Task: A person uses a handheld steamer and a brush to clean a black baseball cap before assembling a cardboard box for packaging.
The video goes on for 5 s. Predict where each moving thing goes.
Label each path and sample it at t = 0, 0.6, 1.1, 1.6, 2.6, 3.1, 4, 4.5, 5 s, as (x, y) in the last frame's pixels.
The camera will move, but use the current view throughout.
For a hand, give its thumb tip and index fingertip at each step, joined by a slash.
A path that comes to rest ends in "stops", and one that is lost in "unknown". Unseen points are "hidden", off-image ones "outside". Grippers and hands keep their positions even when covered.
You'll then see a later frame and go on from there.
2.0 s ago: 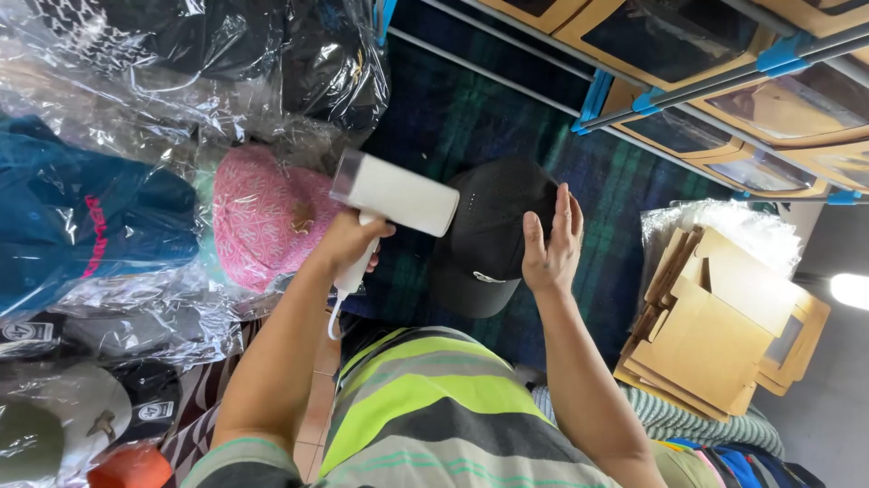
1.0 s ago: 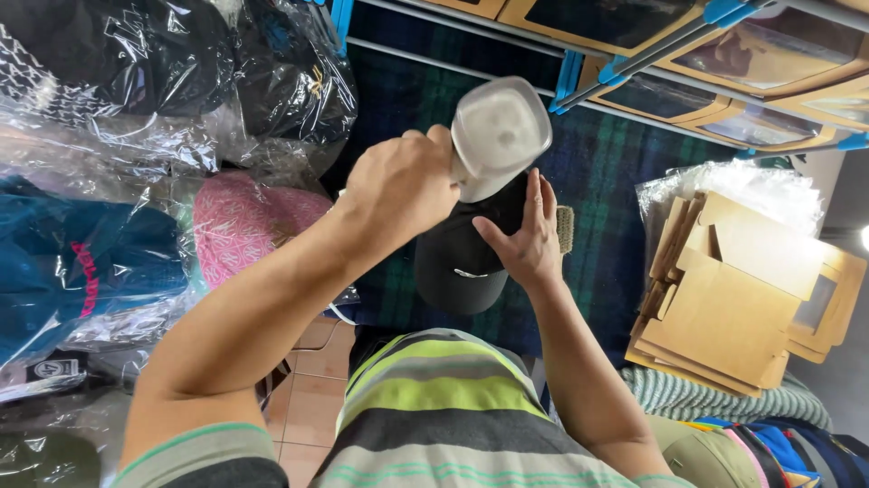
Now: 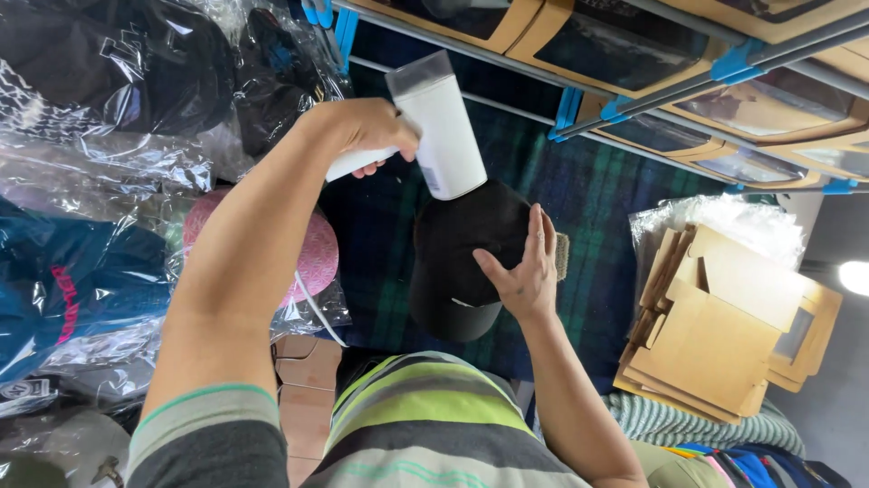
white handheld steamer: (434, 130) (379, 157) (532, 156) (370, 225) (638, 262) (597, 252) (558, 193) (600, 218) (595, 187)
left hand: (411, 158)/(394, 154) (365, 204)/(343, 191) (488, 184)/(473, 163) (371, 254)/(341, 273) (579, 352)/(576, 311) (463, 231)/(447, 191) (467, 220)/(464, 186) stops
right hand: (474, 252)/(541, 202) (473, 253)/(540, 200) (472, 252)/(539, 201) (475, 247)/(541, 201) (588, 322)/(611, 281) (593, 297)/(600, 290) (568, 240)/(590, 206) (614, 249)/(611, 257) (617, 209)/(608, 208)

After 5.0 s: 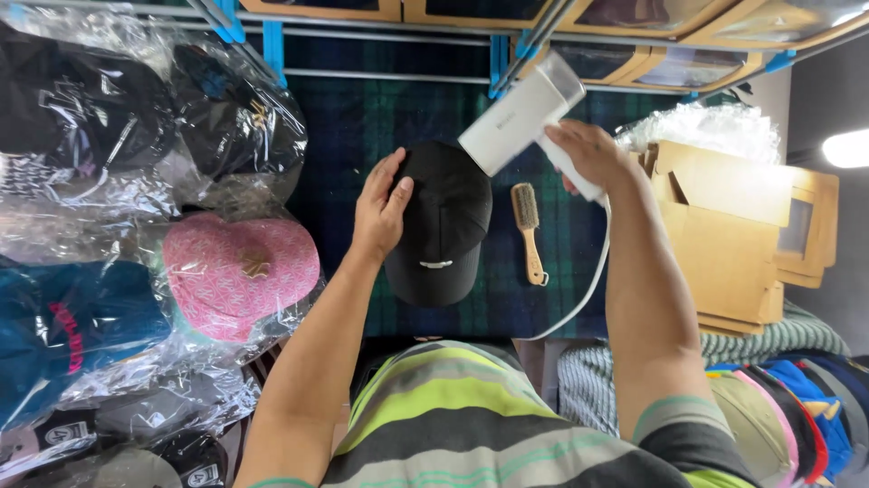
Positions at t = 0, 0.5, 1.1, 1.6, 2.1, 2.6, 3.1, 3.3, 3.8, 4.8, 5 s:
white handheld steamer: (527, 118) (551, 214) (548, 194) (531, 187) (521, 183) (542, 211) (537, 165) (537, 126) (554, 205) (542, 194) (492, 148)
left hand: (408, 177)/(402, 150) (408, 180)/(403, 152) (447, 171)/(442, 137) (445, 162)/(445, 140) (443, 161)/(444, 139) (443, 154)/(437, 138) (446, 146)/(441, 145) (451, 138)/(442, 145) (439, 143)/(432, 128) (438, 230)/(431, 199) (439, 238)/(439, 210)
right hand: (549, 130)/(548, 136) (563, 235)/(549, 233) (553, 238)/(570, 225) (541, 228)/(565, 198) (534, 219)/(549, 182) (555, 228)/(545, 233) (550, 201)/(561, 222) (557, 143)/(553, 147) (572, 227)/(569, 215) (549, 231)/(557, 241) (496, 196)/(522, 165)

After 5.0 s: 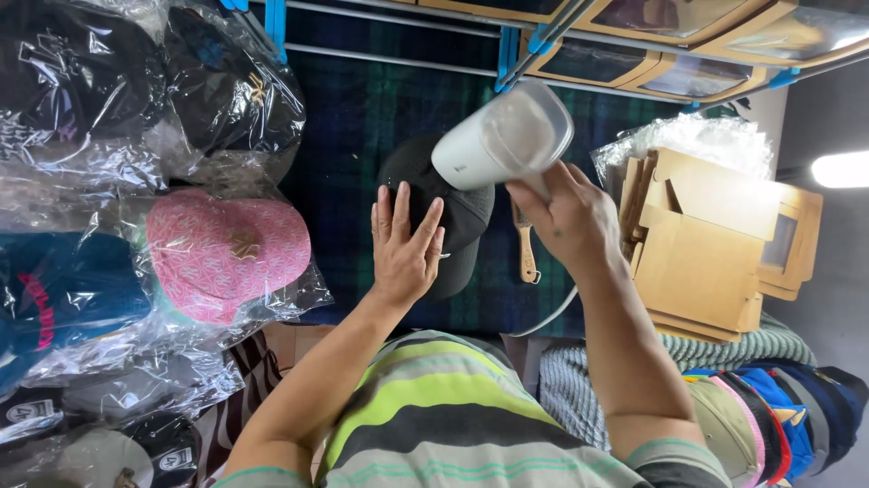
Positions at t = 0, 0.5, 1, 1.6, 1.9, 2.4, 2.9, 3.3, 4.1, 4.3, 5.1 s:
white handheld steamer: (504, 140) (489, 121) (517, 98) (545, 197) (552, 206) (546, 103) (364, 142) (474, 131) (352, 267) (393, 262) (373, 274)
left hand: (440, 228)/(443, 199) (445, 235)/(445, 206) (423, 134)/(425, 132) (410, 125)/(418, 129) (410, 132)/(424, 133) (354, 133)/(367, 123) (379, 198)/(367, 173) (454, 177)/(422, 161) (361, 310)/(328, 272) (401, 303)/(361, 258) (393, 295)/(366, 275)
right hand: (504, 188)/(532, 159) (490, 170)/(522, 133) (534, 122)/(544, 115) (556, 211)/(546, 221) (567, 241)/(565, 236) (536, 154)/(556, 136) (422, 231)/(432, 198) (423, 206)/(502, 162) (437, 167)/(438, 136) (437, 160)/(434, 129) (437, 158)/(435, 129)

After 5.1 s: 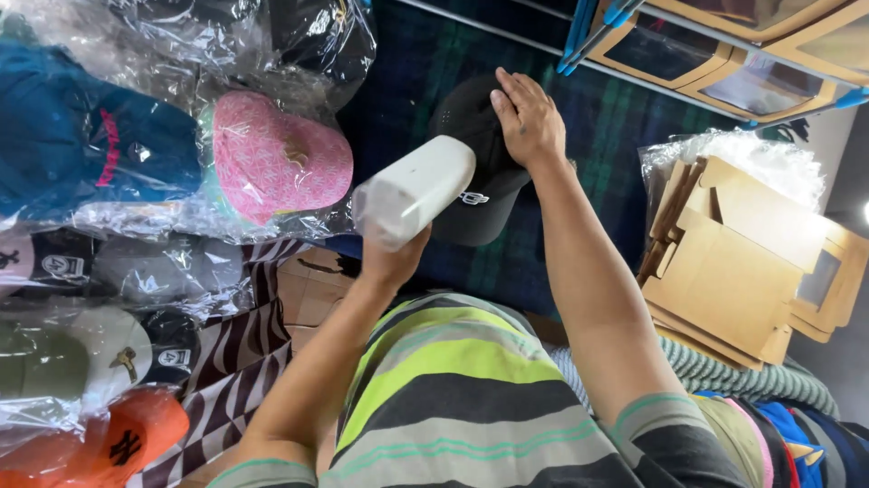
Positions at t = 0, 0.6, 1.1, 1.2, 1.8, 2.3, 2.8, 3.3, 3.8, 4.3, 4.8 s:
white handheld steamer: (413, 192) (400, 207) (433, 177) (462, 148) (408, 223) (456, 161) (399, 218) (566, 218) (545, 186) (551, 165) (524, 256)
left hand: (426, 219)/(406, 191) (421, 224)/(423, 232) (447, 216)/(433, 201) (462, 195)/(435, 157) (428, 243)/(425, 240) (463, 203)/(428, 152) (468, 274)/(443, 205) (480, 205)/(494, 200) (499, 89)/(506, 79) (504, 85)/(508, 78) (505, 84)/(506, 79)
right hand: (498, 94)/(500, 71) (495, 94)/(499, 71) (494, 96)/(498, 72) (493, 96)/(496, 72) (494, 92)/(497, 69) (499, 91)/(499, 70) (540, 167)/(546, 142) (524, 255)/(528, 256) (530, 229)/(540, 232) (537, 211)/(561, 191) (496, 270)/(487, 288)

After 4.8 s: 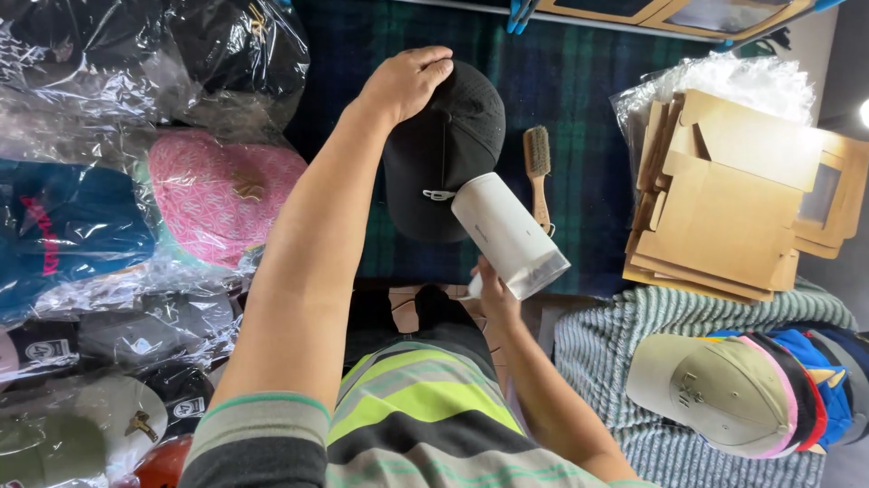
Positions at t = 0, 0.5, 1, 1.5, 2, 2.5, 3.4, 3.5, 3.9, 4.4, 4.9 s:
white handheld steamer: (508, 237) (487, 238) (505, 229) (508, 175) (516, 204) (541, 202) (432, 243) (409, 232) (386, 224) (533, 208) (442, 244)
left hand: (447, 62)/(449, 53) (449, 58)/(451, 48) (448, 60)/(449, 50) (445, 61)/(448, 52) (446, 60)/(448, 51) (449, 58)/(446, 56) (378, 197)/(397, 193) (360, 201)/(393, 201) (355, 199)/(382, 200) (387, 201)/(396, 197) (385, 199)/(395, 194)
right hand: (482, 258)/(477, 277) (464, 253)/(455, 258) (484, 243)/(471, 249) (487, 220)/(508, 205) (503, 245)/(487, 230) (526, 218)/(514, 225) (444, 288)/(464, 263) (425, 274)/(445, 245) (404, 260)/(428, 228) (536, 241)/(567, 231) (457, 283)/(473, 255)

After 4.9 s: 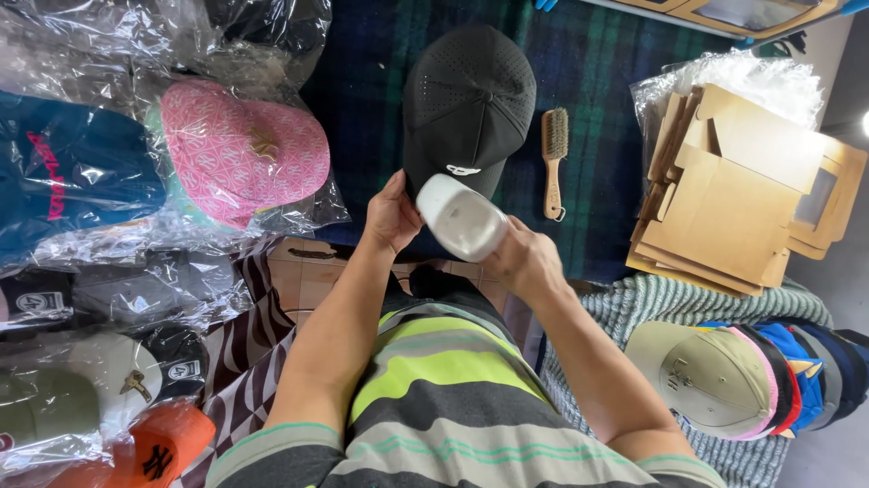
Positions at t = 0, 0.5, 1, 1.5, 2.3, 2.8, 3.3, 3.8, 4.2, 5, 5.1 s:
white handheld steamer: (462, 218) (417, 192) (578, 204) (544, 201) (539, 218) (563, 196) (610, 98) (610, 163) (386, 141) (446, 118) (428, 136)
left hand: (402, 170)/(412, 165) (379, 167)/(408, 174) (403, 161)/(382, 145) (504, 21)/(487, 31) (487, 28)/(500, 27) (506, 23)/(485, 27) (503, 21)/(478, 29) (484, 96)/(483, 71) (435, 228)/(421, 181) (445, 168)/(415, 124) (437, 185)/(393, 130)
right hand: (474, 258)/(491, 231) (434, 226)/(455, 195) (562, 245)/(571, 257) (529, 240)/(564, 213) (511, 237)/(504, 242) (545, 215)/(537, 223) (603, 117)/(594, 136) (564, 202)/(553, 201) (457, 195)/(457, 160) (481, 41)/(472, 19) (482, 40)/(471, 18)

